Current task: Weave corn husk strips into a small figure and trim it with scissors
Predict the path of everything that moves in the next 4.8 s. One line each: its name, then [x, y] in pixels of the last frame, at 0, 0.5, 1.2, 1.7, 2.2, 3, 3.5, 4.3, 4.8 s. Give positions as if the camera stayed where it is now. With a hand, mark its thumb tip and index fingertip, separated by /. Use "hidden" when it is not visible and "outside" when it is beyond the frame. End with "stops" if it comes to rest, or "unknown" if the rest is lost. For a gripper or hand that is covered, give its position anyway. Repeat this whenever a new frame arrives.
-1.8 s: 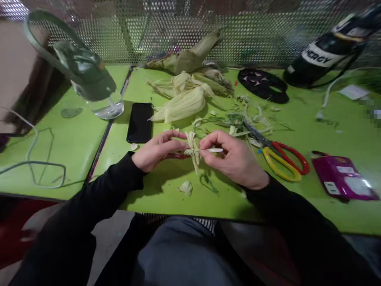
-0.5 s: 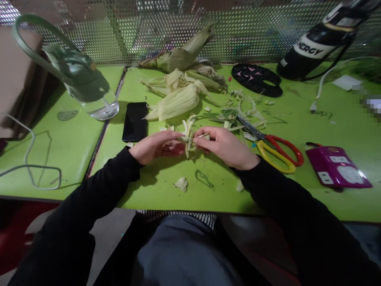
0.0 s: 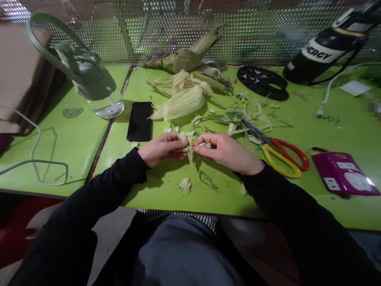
woven corn husk figure: [190, 148] [186, 154] [183, 153] [177, 138] [179, 135] [178, 137] [183, 140] [179, 134] [190, 157]
thin green twine: [220, 121] [220, 121] [220, 121] [205, 137] [205, 123] [188, 140] [192, 139] [188, 139] [191, 148]
left hand: [194, 143]/[188, 145] [194, 158]/[188, 157] [186, 155]/[185, 150] [177, 137]/[173, 133] [179, 134]/[175, 132] [179, 138]/[179, 136] [184, 145]/[184, 143] [178, 132]/[176, 131] [193, 161]/[198, 137]
right hand: [194, 146]/[196, 151] [192, 154]/[191, 157] [195, 147]/[193, 141] [204, 136]/[208, 139] [206, 114]/[209, 114] [190, 143]/[192, 147] [192, 129]/[194, 135] [191, 139]/[191, 141] [189, 143]/[198, 147]

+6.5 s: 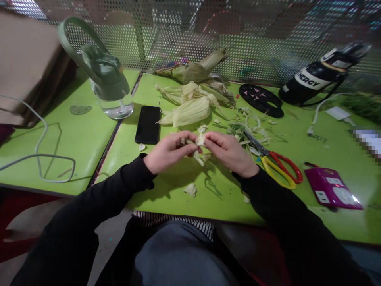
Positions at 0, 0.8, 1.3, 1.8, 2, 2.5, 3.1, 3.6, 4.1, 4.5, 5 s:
woven corn husk figure: [196, 146] [193, 148] [200, 152] [193, 146] [192, 145] [188, 140] [188, 139] [206, 168] [199, 152] [204, 146] [194, 163]
thin green twine: [201, 149] [193, 157] [202, 155] [203, 151] [203, 152] [197, 144] [193, 148] [206, 160] [210, 156] [203, 147] [196, 160]
left hand: [199, 146]/[201, 146] [196, 152]/[195, 146] [206, 156]/[204, 138] [200, 141]/[195, 141] [198, 141]/[194, 141] [191, 135]/[187, 135] [189, 137]/[186, 135] [208, 171]/[216, 158] [205, 146]/[201, 146] [196, 145]/[199, 143] [182, 159]/[193, 159]
right hand: [200, 141]/[200, 148] [193, 166]/[195, 173] [194, 145]/[197, 149] [208, 135]/[219, 148] [207, 137]/[215, 150] [200, 143]/[197, 147] [196, 151]/[193, 152] [199, 153]/[203, 157] [226, 126]/[227, 149] [197, 148]/[201, 139] [198, 170]/[195, 173]

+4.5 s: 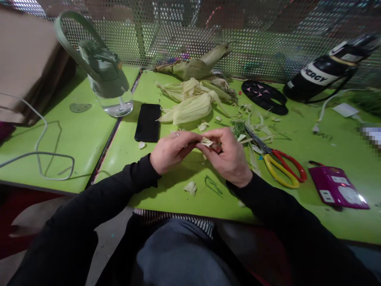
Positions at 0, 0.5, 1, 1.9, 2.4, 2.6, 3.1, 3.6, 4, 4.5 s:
woven corn husk figure: [204, 144] [194, 161] [192, 166] [192, 166] [194, 164] [193, 162] [194, 166] stops
thin green twine: [202, 145] [196, 158] [193, 162] [201, 166] [196, 153] [196, 151] [195, 154] [195, 153] [195, 154] [201, 159]
left hand: [195, 143]/[199, 141] [181, 157]/[193, 158] [188, 164]/[186, 163] [199, 159]/[189, 154] [196, 170]/[194, 157] [196, 166]/[193, 156] [190, 168]/[192, 157] [193, 161]/[192, 159] [196, 167]/[190, 164] [196, 165]/[188, 162]
right hand: [196, 146]/[200, 136] [197, 168]/[194, 172] [195, 175]/[195, 178] [207, 165]/[205, 167] [196, 145]/[195, 151] [200, 147]/[193, 143] [191, 158]/[191, 160] [194, 154]/[198, 156] [195, 164]/[195, 162] [206, 158]/[208, 162]

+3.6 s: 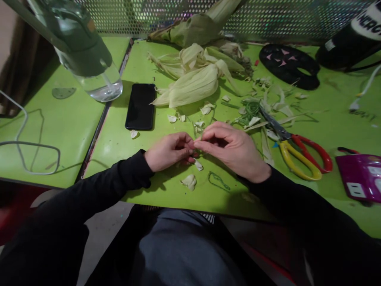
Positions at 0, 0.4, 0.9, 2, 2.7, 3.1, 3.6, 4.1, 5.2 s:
thin green twine: [195, 141] [196, 143] [203, 148] [191, 140] [192, 144] [193, 144] [192, 144] [194, 150] [193, 146]
left hand: [193, 150]/[191, 148] [195, 157]/[188, 154] [195, 156]/[187, 151] [196, 155]/[184, 137] [196, 155]/[183, 137] [196, 162]/[188, 142] [199, 160]/[186, 143] [196, 158]/[185, 142] [193, 156]/[189, 155]
right hand: [193, 142]/[198, 145] [195, 153]/[195, 151] [208, 146]/[211, 151] [194, 149]/[191, 150] [199, 147]/[196, 152] [196, 148]/[198, 150] [194, 149]/[195, 150] [193, 157]/[193, 154] [191, 151]/[195, 155]

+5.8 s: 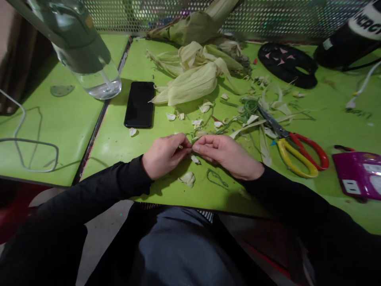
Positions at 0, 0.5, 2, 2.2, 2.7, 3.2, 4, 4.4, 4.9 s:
woven corn husk figure: [192, 153] [183, 148] [190, 145] [191, 138] [176, 153] [199, 162] [194, 171] [194, 166] [197, 149]
thin green twine: [192, 144] [189, 143] [199, 137] [201, 136] [241, 106] [236, 111] stops
left hand: [189, 149]/[188, 150] [165, 138]/[166, 144] [187, 150]/[190, 140] [193, 143]/[190, 139] [177, 155]/[171, 151] [193, 169]/[197, 158] [199, 160]/[188, 161] [201, 146]/[192, 155] [202, 156]/[195, 151]
right hand: [190, 146]/[195, 151] [195, 147]/[197, 151] [209, 133]/[213, 136] [191, 155]/[197, 113] [283, 79]/[262, 91] [209, 141]/[205, 148] [207, 174]/[213, 177] [205, 169]/[216, 178] [201, 142]/[200, 143]

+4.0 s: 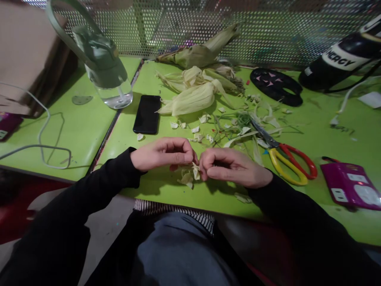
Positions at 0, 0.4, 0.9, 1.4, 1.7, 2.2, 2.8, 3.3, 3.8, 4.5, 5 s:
woven corn husk figure: [193, 169] [193, 166] [196, 153] [194, 156] [194, 156] [192, 151] [198, 147] [190, 149] [193, 146] [192, 144] [196, 136]
left hand: [198, 159]/[188, 162] [200, 149]/[192, 156] [200, 159]/[194, 155] [201, 153]/[193, 150] [200, 154]/[192, 150] [197, 150]/[190, 143] [192, 146]/[196, 142] [192, 143]/[185, 144] [183, 150]/[193, 143] [196, 137]/[188, 136] [194, 138]/[192, 127]
right hand: [203, 171]/[209, 176] [202, 167]/[212, 176] [200, 146]/[198, 147] [200, 145]/[198, 146] [197, 146]/[197, 147] [198, 147]/[198, 146] [196, 146]/[194, 150] [202, 149]/[203, 154] [201, 140]/[201, 143] [221, 141]/[221, 139] [286, 161]/[296, 159]

